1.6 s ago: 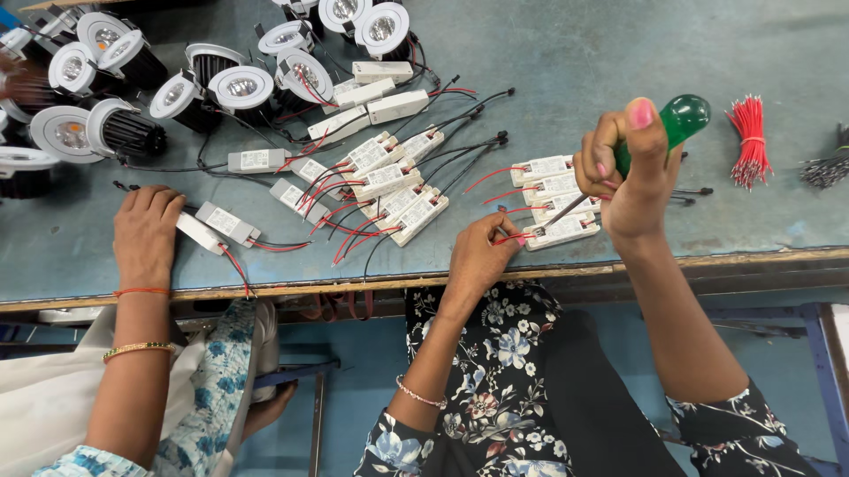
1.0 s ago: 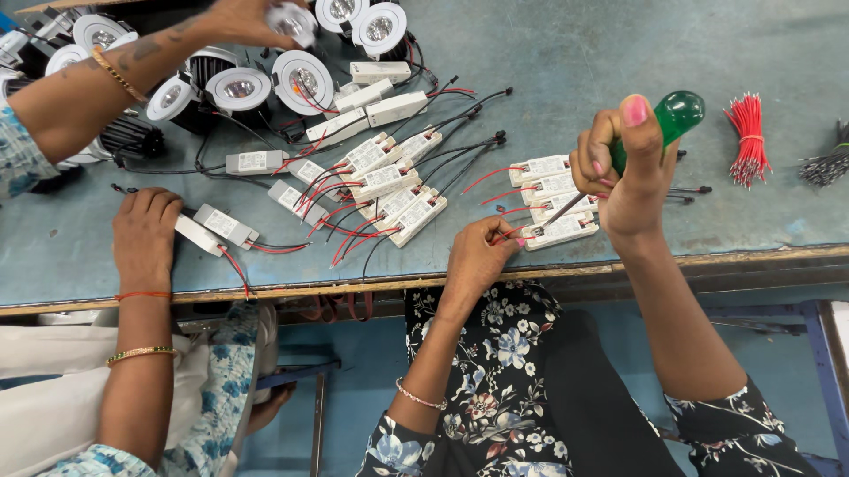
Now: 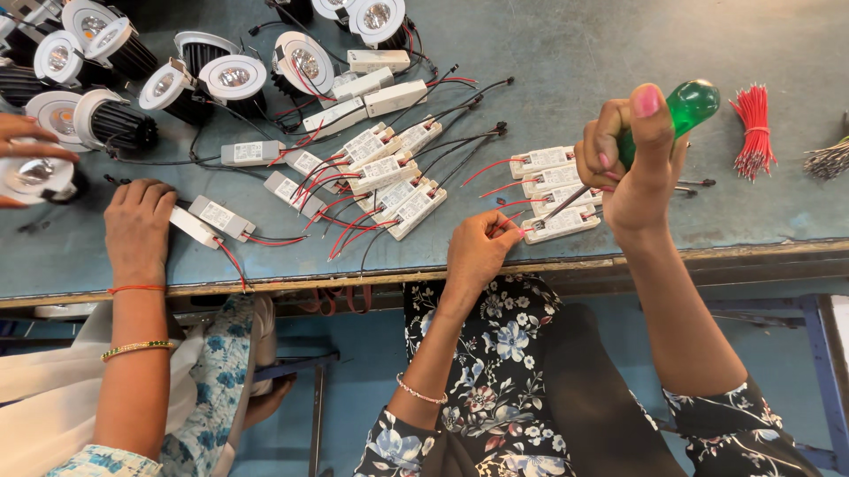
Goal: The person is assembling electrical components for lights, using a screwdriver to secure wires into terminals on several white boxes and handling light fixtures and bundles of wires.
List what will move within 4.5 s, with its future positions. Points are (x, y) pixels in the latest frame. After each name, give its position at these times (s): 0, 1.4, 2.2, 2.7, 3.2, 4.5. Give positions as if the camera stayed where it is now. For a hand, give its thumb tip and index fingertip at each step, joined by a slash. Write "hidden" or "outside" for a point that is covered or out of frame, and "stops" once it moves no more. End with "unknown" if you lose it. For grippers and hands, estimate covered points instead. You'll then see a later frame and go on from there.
green-handled screwdriver: (642, 140) (622, 149) (666, 170) (765, 270) (796, 233) (746, 261)
bundle of black wires: (829, 159) (829, 159) (829, 159) (829, 159) (829, 159) (731, 258)
left hand: (517, 234)/(511, 237) (526, 232)/(518, 231) (526, 219)/(524, 216) (514, 229)/(541, 220) (643, 241)/(645, 219) (695, 227)/(689, 227)
right hand: (656, 97)/(621, 168) (623, 110)/(609, 169) (699, 131)/(644, 189) (708, 255)/(702, 267) (754, 212)/(744, 234) (699, 254)/(688, 226)

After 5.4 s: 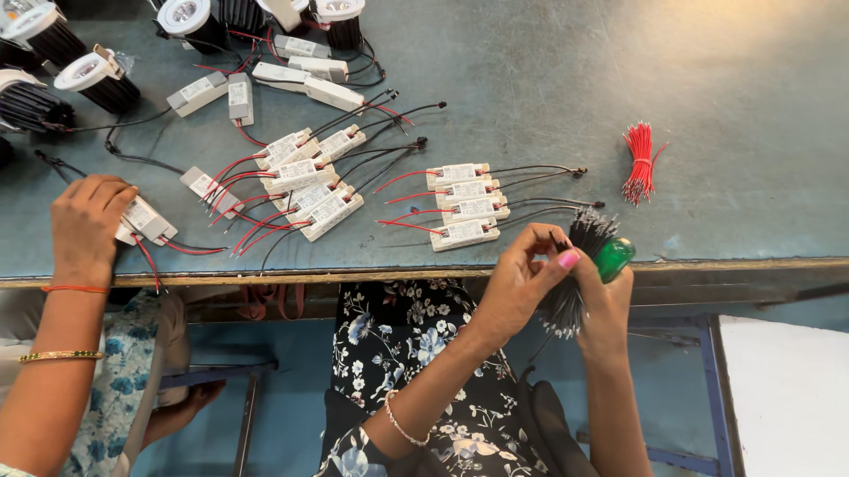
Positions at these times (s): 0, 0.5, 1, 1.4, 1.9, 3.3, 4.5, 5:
green-handled screwdriver: (608, 265) (669, 238) (739, 128) (611, 107) (483, 84) (473, 80) (497, 107) (492, 104)
bundle of black wires: (574, 272) (633, 249) (625, 158) stops
few loose black wires: (554, 244) (352, 132) (386, 172) (412, 156) (407, 157) (425, 153) (425, 159) (423, 173)
left hand: (566, 254)/(563, 246) (341, 137)/(343, 125) (390, 175)/(396, 180) (418, 164)/(412, 162) (420, 172)/(417, 170) (427, 169)/(422, 169) (425, 166)/(416, 159) (425, 186)/(423, 187)
right hand: (576, 252)/(568, 251) (630, 226)/(625, 235) (708, 108)/(712, 149) (692, 47)/(613, 103) (543, 26)/(508, 89) (526, 24)/(493, 86) (551, 52)/(513, 118) (544, 49)/(507, 110)

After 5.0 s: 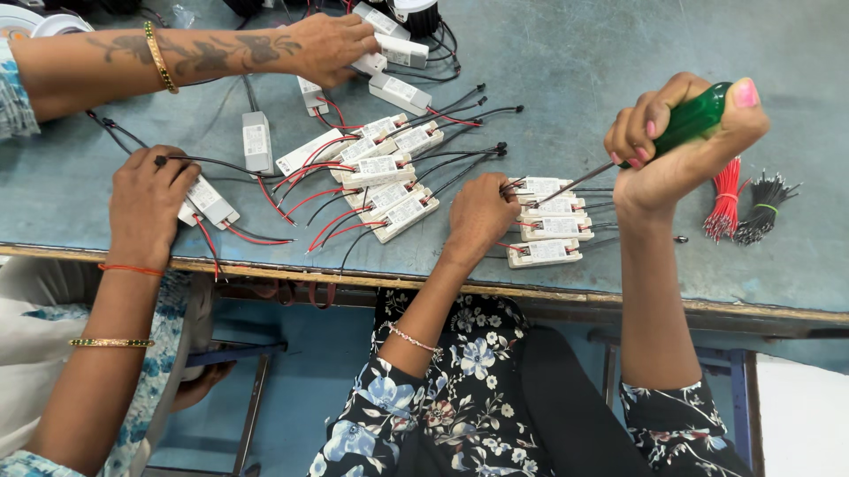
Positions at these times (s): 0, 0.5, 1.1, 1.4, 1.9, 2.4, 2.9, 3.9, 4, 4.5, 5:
green-handled screwdriver: (657, 142) (656, 143) (659, 141) (656, 142) (648, 145) (662, 161) (685, 175) (667, 174) (665, 174) (673, 188) (679, 207)
few loose black wires: (511, 187) (511, 188) (511, 187) (515, 188) (519, 193) (494, 189) (515, 206) (515, 217) (515, 217) (505, 221) (502, 241)
left hand: (512, 201)/(508, 201) (509, 205)/(507, 201) (512, 204)/(508, 201) (512, 205)/(507, 201) (515, 203)/(514, 202) (509, 191)/(507, 195) (525, 204)/(515, 198) (521, 222)/(517, 221) (522, 224)/(518, 223) (510, 206)/(511, 211) (509, 242)/(501, 237)
right hand: (756, 100)/(666, 149) (753, 105)/(665, 153) (757, 107)/(668, 153) (757, 108)/(667, 155) (745, 107)/(657, 156) (767, 132)/(665, 169) (793, 154)/(688, 192) (761, 145)/(675, 193) (758, 146)/(670, 194) (796, 158)/(680, 194) (802, 199)/(683, 224)

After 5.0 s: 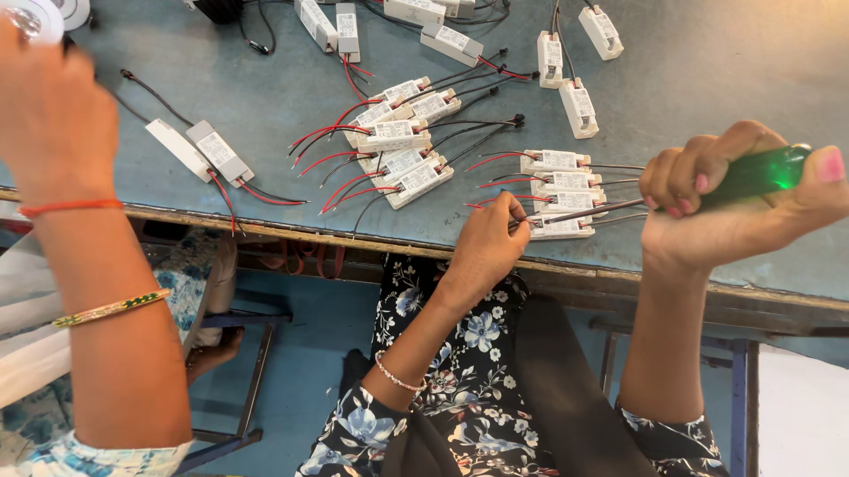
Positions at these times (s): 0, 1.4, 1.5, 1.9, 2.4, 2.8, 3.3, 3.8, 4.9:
green-handled screwdriver: (710, 187) (691, 174) (689, 174) (680, 172) (755, 216) (531, 300) (754, 246) (759, 218) (669, 260)
left hand: (525, 222)/(517, 217) (525, 226)/(518, 224) (524, 225)/(519, 224) (525, 227)/(520, 227) (485, 218)/(485, 224) (495, 256)/(502, 256) (472, 254)/(467, 232) (463, 246)/(456, 218) (496, 196)/(496, 173)
right hand: (844, 178)/(711, 205) (815, 162)/(688, 191) (810, 162)/(687, 192) (796, 159)/(683, 195) outside/(787, 202) (496, 298)/(492, 296) (714, 220)/(707, 231) (720, 204)/(717, 224) (656, 245)/(665, 260)

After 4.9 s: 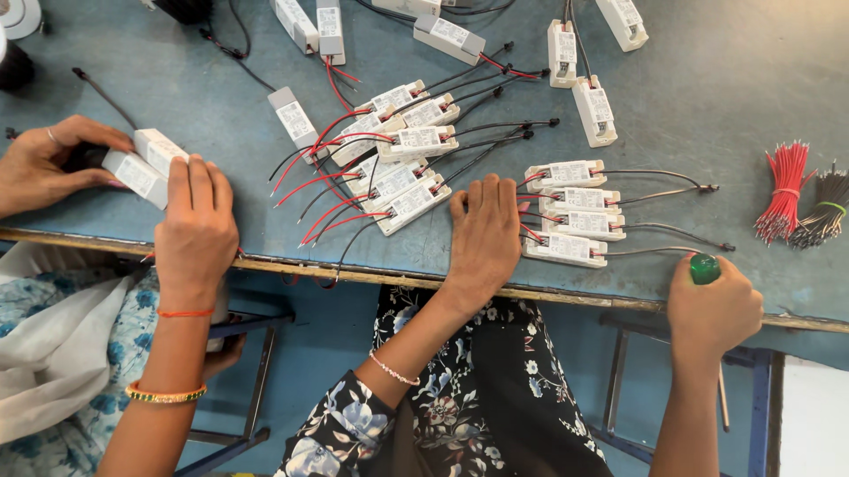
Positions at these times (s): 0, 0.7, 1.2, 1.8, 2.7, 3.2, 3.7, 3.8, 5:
green-handled screwdriver: (706, 278) (703, 276) (704, 280) (719, 271) (729, 234) (734, 239) (572, 234) (530, 220) (507, 195)
white driver box with red and black leads: (565, 175) (565, 175) (565, 175) (564, 174) outside (334, 63) stops
white driver box with red and black leads: (580, 201) (580, 201) (580, 201) (583, 203) outside (355, 75) stops
white driver box with red and black leads: (584, 225) (584, 225) (584, 225) (583, 230) outside (374, 89) stops
white driver box with red and black leads: (565, 249) (565, 249) (565, 249) (579, 249) (471, 149) (405, 88) stops
white driver box with black lead: (561, 54) (561, 54) (561, 54) (561, 54) (561, 54) (561, 54) (561, 54) (561, 54) (580, 38)
left hand: (509, 214)/(508, 189) (505, 216)/(510, 199) (510, 213)/(512, 200) (538, 212)/(533, 192) (241, 178)/(238, 151) (342, 100)/(319, 87) (594, 267)/(587, 239) (555, 231)/(562, 224) (521, 207)/(527, 204)
right hand: (691, 260)/(700, 276) (689, 262)/(697, 282) (692, 269)/(695, 288) (707, 267)/(720, 267) (712, 230)/(709, 252) (712, 240)/(717, 261) (564, 180)/(547, 203) (576, 154)/(557, 157) (569, 18)/outside

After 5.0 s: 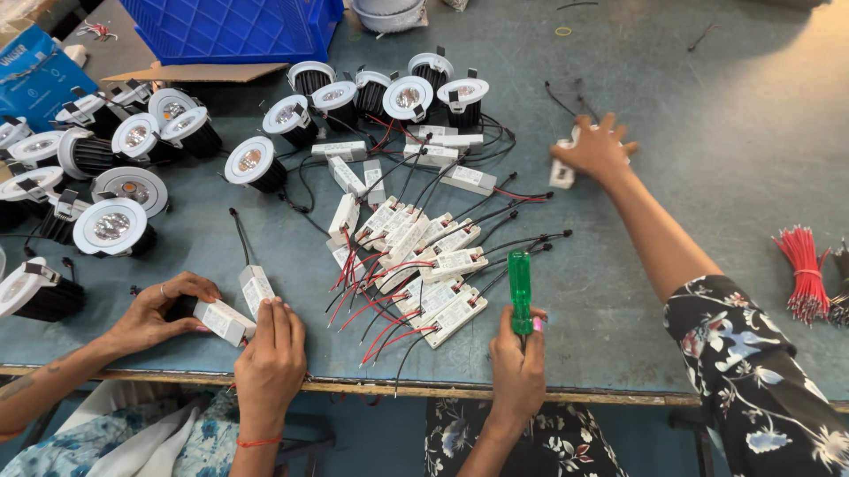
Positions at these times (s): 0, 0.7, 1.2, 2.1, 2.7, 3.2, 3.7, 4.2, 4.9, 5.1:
green-handled screwdriver: (521, 311) (519, 312) (501, 309) (818, 239) (815, 218) (837, 208) (806, 222) (799, 227) (723, 227) (614, 297)
white driver box with black lead: (564, 164) (611, 232) (576, 269) stops
white driver box with black lead: (600, 143) (643, 244) (600, 291) (605, 294) (605, 294) (605, 294) (605, 294) (605, 294) (605, 294) hidden
white driver box with black lead: hidden (648, 270) (579, 310) (582, 318) (582, 318) (582, 318) (582, 318) (582, 318) (582, 318) hidden
left hand: (536, 322)/(541, 318) (533, 319)/(539, 314) (522, 317)/(527, 313) (525, 306)/(532, 308) (527, 309)/(533, 311) (522, 308)/(531, 311) (521, 308)/(529, 308) (521, 308)/(529, 309) (546, 308)/(553, 290) (577, 296)/(592, 284)
right hand: (550, 152)/(579, 122) (639, 217)/(651, 194) (588, 277)/(599, 250) (788, 253)/(810, 254) (791, 244)/(832, 246) (808, 227)/(835, 240) (790, 247)/(814, 239) (790, 249)/(814, 249) (685, 259)/(685, 258) (585, 320)/(592, 321)

